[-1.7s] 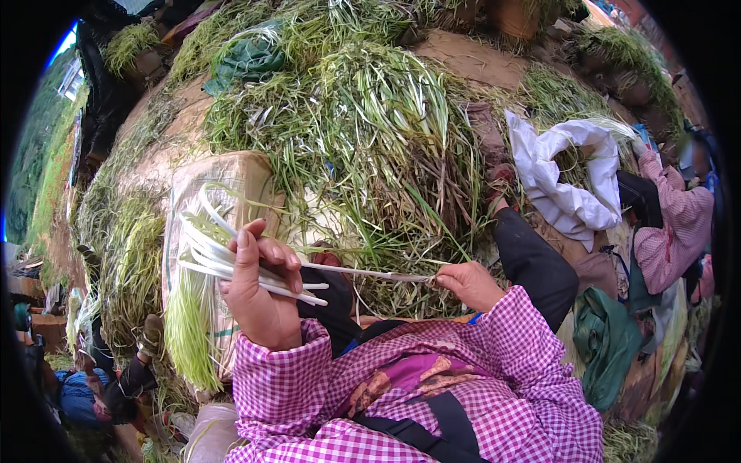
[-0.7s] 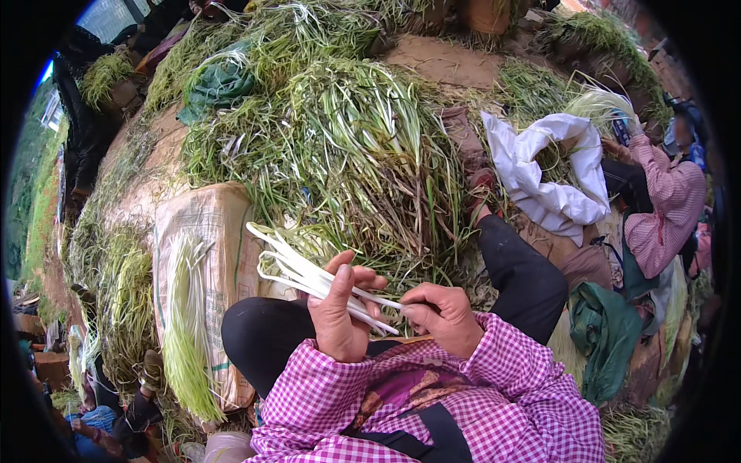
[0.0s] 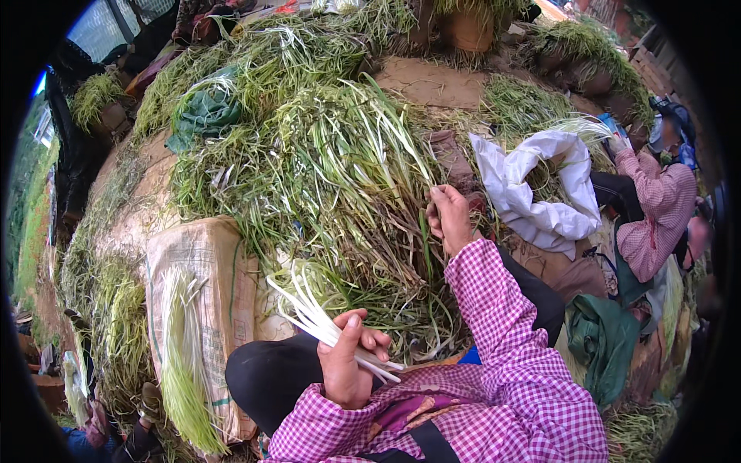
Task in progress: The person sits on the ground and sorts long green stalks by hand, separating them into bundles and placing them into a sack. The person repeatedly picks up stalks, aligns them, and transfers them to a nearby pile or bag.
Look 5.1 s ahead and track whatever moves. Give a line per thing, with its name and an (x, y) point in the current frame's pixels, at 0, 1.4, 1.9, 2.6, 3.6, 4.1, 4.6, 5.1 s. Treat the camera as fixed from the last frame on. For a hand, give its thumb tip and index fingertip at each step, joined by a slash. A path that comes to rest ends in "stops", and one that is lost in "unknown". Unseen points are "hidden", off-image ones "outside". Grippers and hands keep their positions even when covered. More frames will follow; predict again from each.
bunch of peeled white stalks: (328, 331) (309, 334) (319, 328) (363, 330) (274, 360) (328, 343) stops
long pale green stalk: (426, 176) (366, 296) (398, 291) (386, 286) (326, 344) hidden hidden hidden
long pale green stalk: hidden hidden hidden hidden hidden hidden (410, 195) (477, 135)
left hand: (353, 319)/(361, 313) (370, 336)/(361, 324) (366, 332)/(362, 322) (403, 343)/(403, 323) (277, 334)/(284, 317) (348, 326)/(357, 322) stops
right hand: (436, 190)/(428, 196) (423, 336)/(424, 332) (394, 311)/(386, 308) (388, 314)/(388, 303) (409, 347)/(402, 350) (405, 252)/(413, 236) (409, 211)/(415, 209) (474, 161)/(460, 165)

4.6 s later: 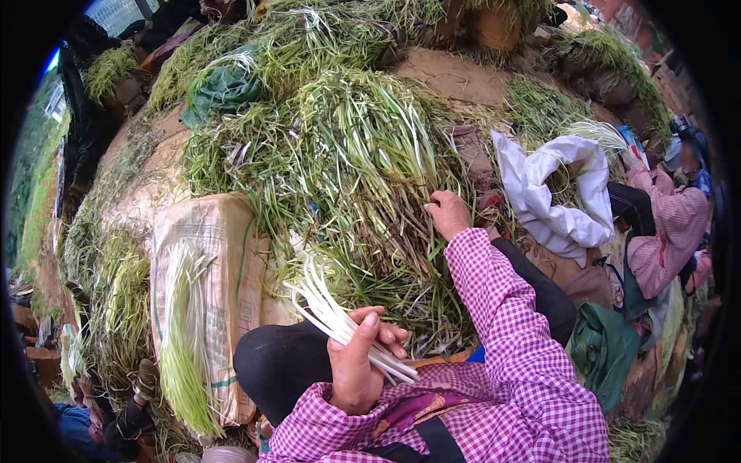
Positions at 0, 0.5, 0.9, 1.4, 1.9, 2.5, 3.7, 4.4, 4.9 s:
bunch of peeled white stalks: (343, 328) (343, 326) (348, 317) (359, 312) (318, 328) (338, 321) (273, 345) (309, 332) (344, 307)
long pale green stalk: (433, 185) (511, 131) (429, 261) (412, 293) (371, 284) (475, 287) (346, 326) (371, 320) hidden
left hand: (371, 317)/(378, 309) (373, 317)/(379, 311) (389, 316)/(384, 302) (404, 326)/(399, 315) (372, 321)/(369, 310) (380, 323)/(376, 312) (277, 319)/(288, 298) (302, 300)/(308, 284) (367, 290)/(369, 279)
right hand: (431, 201)/(437, 199) (507, 156)/(492, 159) (424, 297)/(416, 293) (415, 317)/(405, 319) (444, 328)/(445, 322) (501, 261)/(490, 259) (466, 310)/(469, 300) (453, 319)/(453, 302) (427, 252)/(422, 251)

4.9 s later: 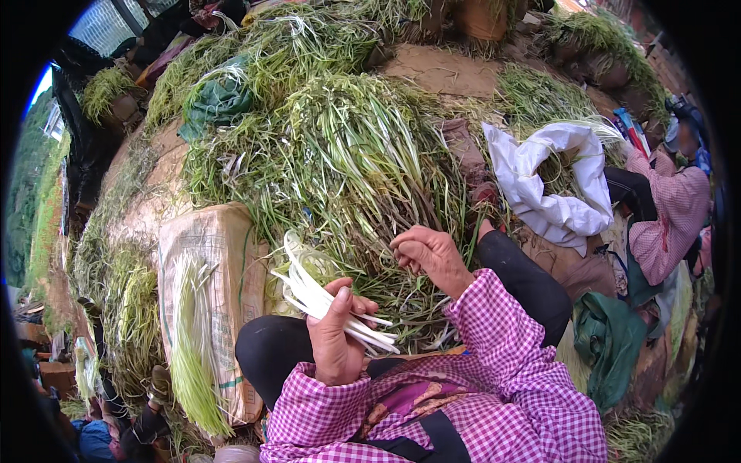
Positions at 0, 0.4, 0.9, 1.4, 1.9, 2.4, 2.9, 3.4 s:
bunch of peeled white stalks: (324, 307) (310, 312) (320, 315) (325, 312) (350, 301) (360, 307) (322, 323) (347, 313)
long pale green stalk: hidden (425, 168) (448, 165) (655, 198) (393, 282) (410, 291) (357, 281) (392, 289)
left hand: (343, 291)/(347, 281) (333, 299)/(338, 291) (341, 302)/(346, 295) (351, 303)/(353, 298) (386, 308)/(380, 296) (398, 317)/(398, 311) (358, 314)/(357, 307) (385, 321)/(385, 315)
right hand: (407, 251)/(403, 250) (431, 182)/(432, 181) (461, 179)/(448, 188) (630, 234)/(602, 208) (397, 340)/(393, 331) (407, 302)/(401, 303) (421, 344)/(425, 341) (398, 289)/(390, 284)

